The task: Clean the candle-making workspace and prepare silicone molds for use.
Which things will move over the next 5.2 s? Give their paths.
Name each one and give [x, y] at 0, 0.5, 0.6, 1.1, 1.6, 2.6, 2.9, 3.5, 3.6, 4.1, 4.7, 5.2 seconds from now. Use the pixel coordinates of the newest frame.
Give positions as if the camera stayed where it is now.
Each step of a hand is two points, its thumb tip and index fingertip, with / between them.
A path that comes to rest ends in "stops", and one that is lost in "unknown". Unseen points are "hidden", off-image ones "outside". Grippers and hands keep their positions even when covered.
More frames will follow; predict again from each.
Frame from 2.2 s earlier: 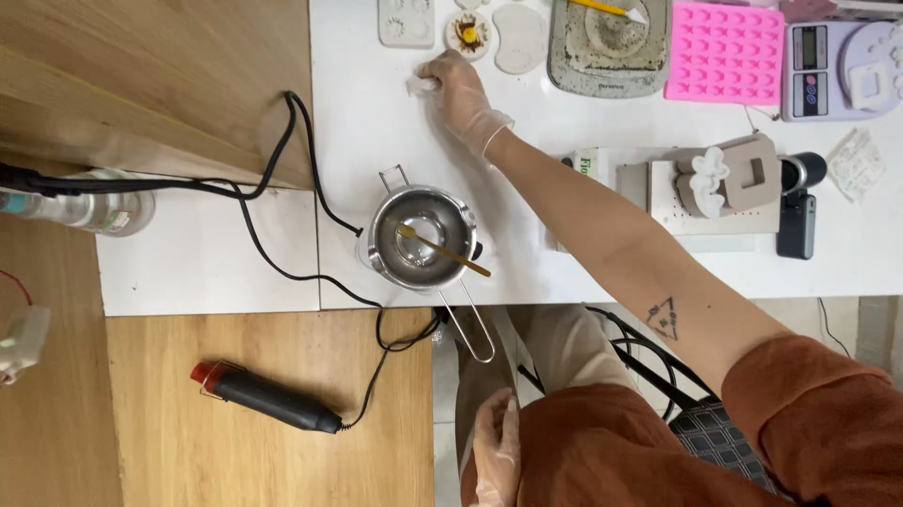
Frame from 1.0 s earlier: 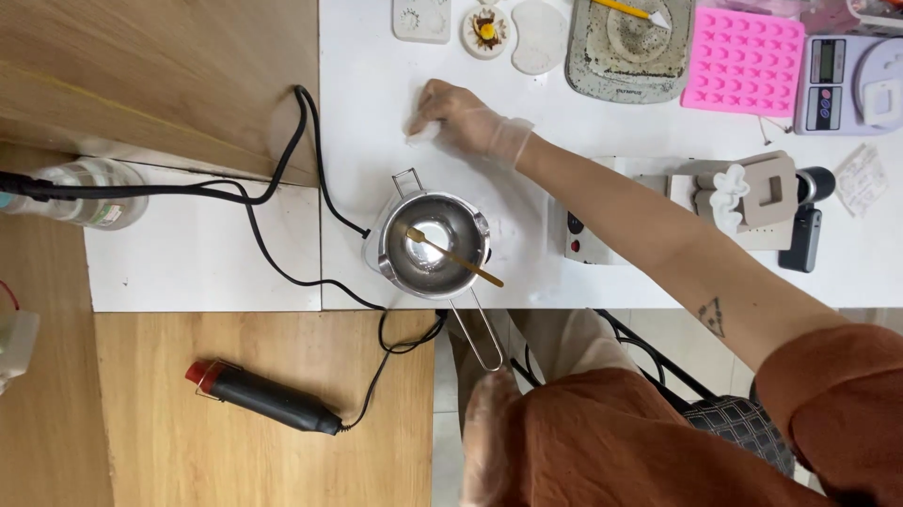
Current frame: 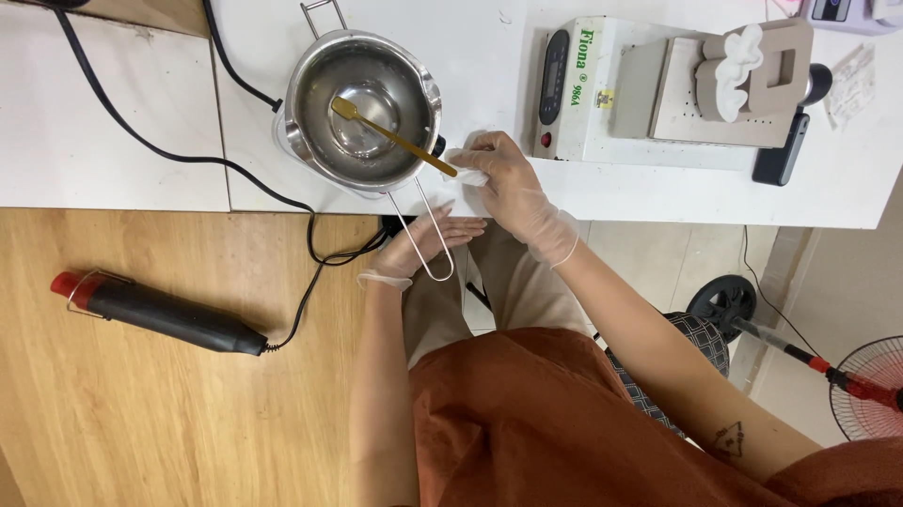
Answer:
crumpled white tissue: [467, 173] [446, 235] [458, 213] [469, 184] hidden hidden hidden [647, 203] [711, 208] [676, 188] [593, 184] [531, 192]
left hand: [444, 209]/[474, 217] [406, 185]/[442, 188] [407, 182]/[452, 186] [412, 180]/[444, 176] [425, 178]/[501, 213] [427, 174]/[501, 215] [416, 181]/[484, 214] [440, 180]/[506, 223] [455, 187]/[516, 230] [521, 187]/[565, 231] [507, 182]/[553, 225] [459, 174]/[503, 215]
right hand: [480, 183]/[452, 155] [465, 237]/[435, 223] [464, 222]/[444, 208] [487, 196]/[461, 179] outside [526, 46]/[514, 7] [493, 132]/[492, 89] [638, 208]/[646, 196] [706, 207]/[716, 197] [671, 189]/[683, 189] [599, 201]/[608, 178] [537, 213]/[528, 192]

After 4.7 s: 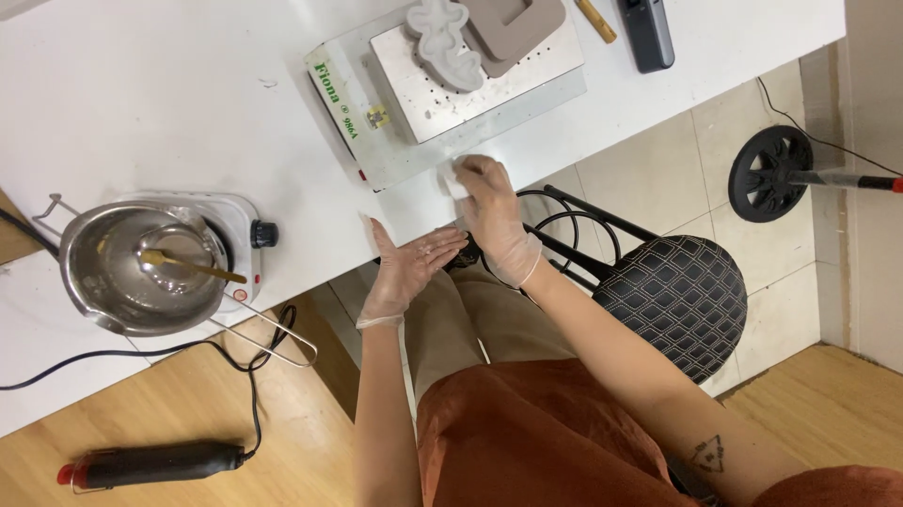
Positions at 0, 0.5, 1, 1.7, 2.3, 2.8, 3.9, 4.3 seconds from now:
crumpled white tissue: [456, 179] [393, 220] [375, 251] [428, 242] [800, 46] [724, 27] [707, 4] [612, 133]
left hand: [368, 221]/[454, 230] [321, 235]/[409, 240] [318, 232]/[405, 226] [351, 235]/[425, 222] [522, 169]/[557, 194] [563, 112]/[596, 145] [555, 111]/[601, 139] [544, 133]/[582, 140]
right hand: [474, 191]/[465, 168] [413, 234]/[385, 223] [392, 251]/[370, 237] [437, 247]/[421, 231] [801, 58]/[810, 38] [726, 50]/[729, 18] [712, 19]/outside [628, 138]/[612, 116]

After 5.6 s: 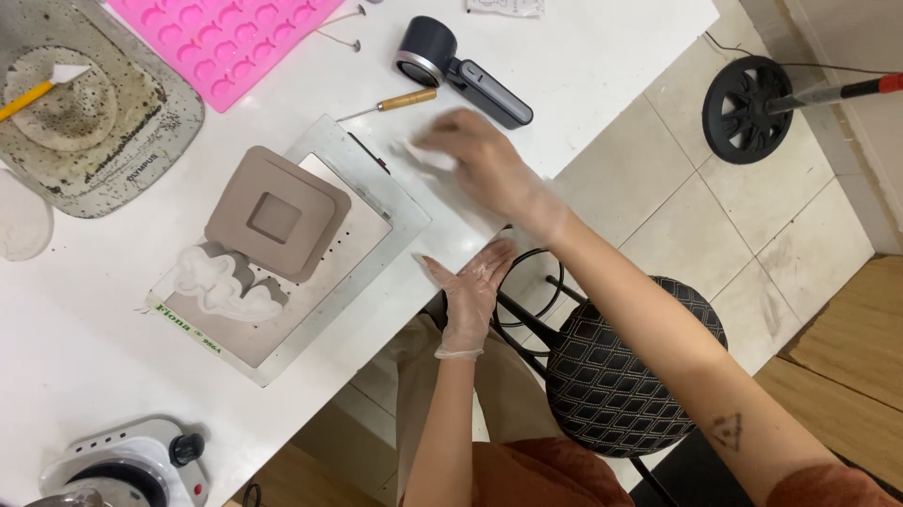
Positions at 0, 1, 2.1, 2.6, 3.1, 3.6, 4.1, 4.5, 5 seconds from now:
crumpled white tissue: [430, 152] [536, 282] [332, 493] outside outside outside outside outside outside
left hand: [422, 262]/[503, 243] [389, 313]/[490, 293] outside outside outside outside outside outside outside
right hand: [450, 151]/[416, 141] [543, 291]/[526, 272] outside/[307, 463] outside outside outside outside outside outside

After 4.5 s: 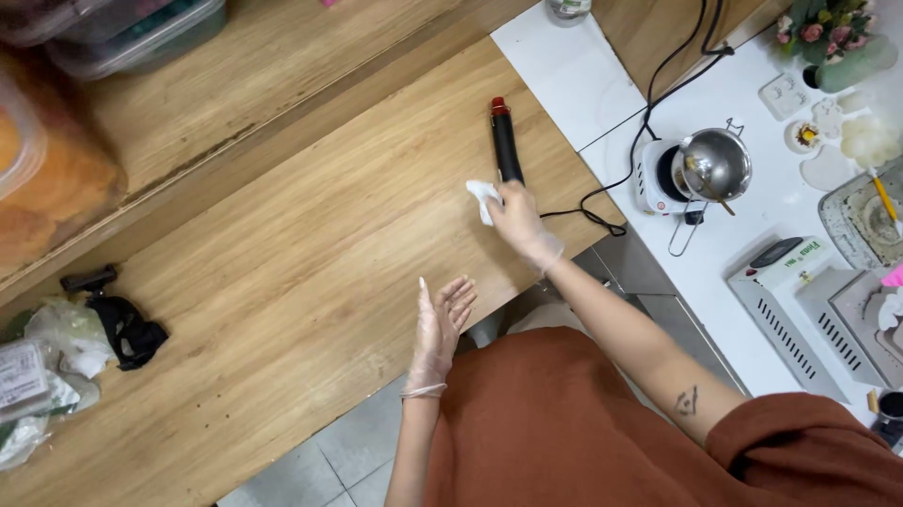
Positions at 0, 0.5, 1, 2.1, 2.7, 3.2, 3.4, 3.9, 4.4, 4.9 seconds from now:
crumpled white tissue: [484, 199] [480, 213] [411, 369] [408, 401] [374, 296] [369, 355] [395, 248] [333, 385] [344, 273] [345, 447]
left hand: [418, 284]/[464, 279] [326, 454]/[367, 418] [333, 485]/[363, 449] outside/[362, 491] outside/[364, 497] outside/[355, 499] outside/[361, 505] outside outside outside
right hand: [492, 197]/[495, 193] [487, 218]/[479, 206] [420, 362]/[409, 356] [409, 391]/[393, 394] [380, 288]/[367, 293] [367, 353]/[354, 355] [391, 247]/[380, 247] [329, 383]/[318, 390] [340, 278]/[330, 269] [337, 442]/[327, 446]

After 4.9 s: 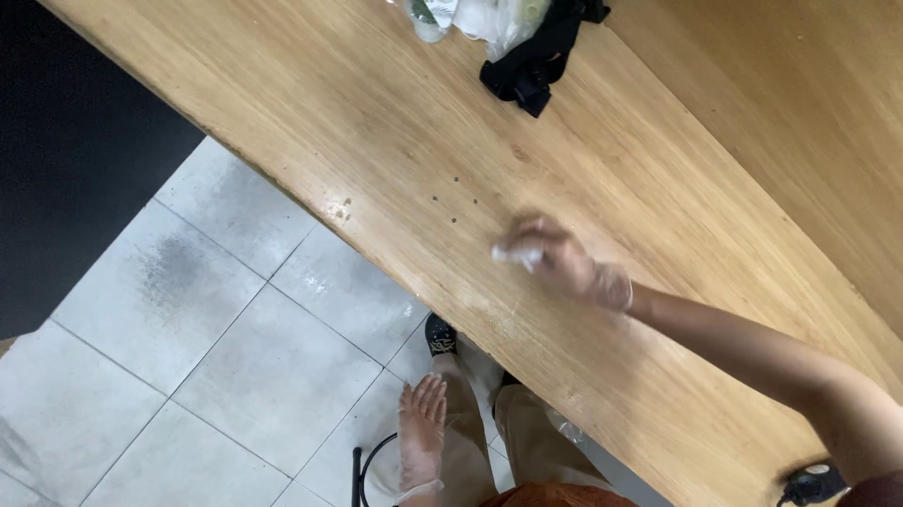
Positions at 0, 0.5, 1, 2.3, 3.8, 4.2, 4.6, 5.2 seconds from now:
crumpled white tissue: [518, 256] [417, 117] [531, 305] [549, 124] [600, 211] [518, 294] [635, 165] [588, 218]
left hand: [401, 387]/[429, 375] [414, 397]/[441, 384] [424, 365]/[448, 355] [486, 293]/[508, 294] [519, 225]/[518, 240] [510, 223]/[514, 226] [514, 227]/[522, 237] [522, 229]/[534, 264]
right hand: [503, 246]/[499, 243] [421, 126]/[409, 119] [533, 313]/[517, 308] [546, 130]/[534, 128] [603, 215]/[600, 197] [530, 296]/[520, 281] [633, 172]/[631, 157] [594, 225]/[588, 209]

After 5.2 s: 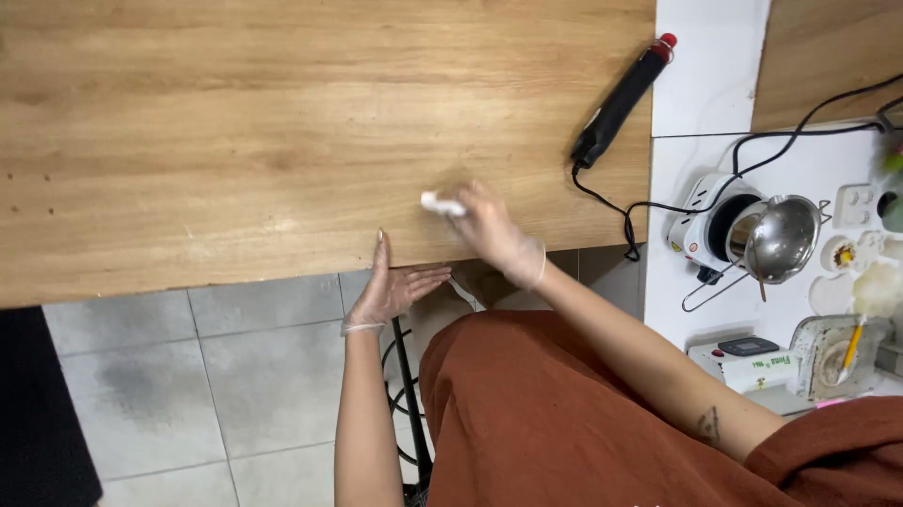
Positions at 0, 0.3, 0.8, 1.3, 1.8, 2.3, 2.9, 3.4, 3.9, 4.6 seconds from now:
crumpled white tissue: [442, 206] [424, 210] [626, 165] [834, 263] outside outside outside outside [812, 380] [625, 376]
left hand: [376, 234]/[427, 257] [394, 224]/[448, 245] [526, 136]/[569, 194] outside/[871, 67] outside/[896, 59] outside/[874, 46] outside outside [843, 305]/[780, 304] [517, 252]/[531, 253]
right hand: [450, 210]/[436, 197] [427, 196]/[421, 198] [622, 174]/[619, 154] [834, 262]/[841, 242] outside outside outside outside [822, 388]/[812, 360] [625, 384]/[625, 371]

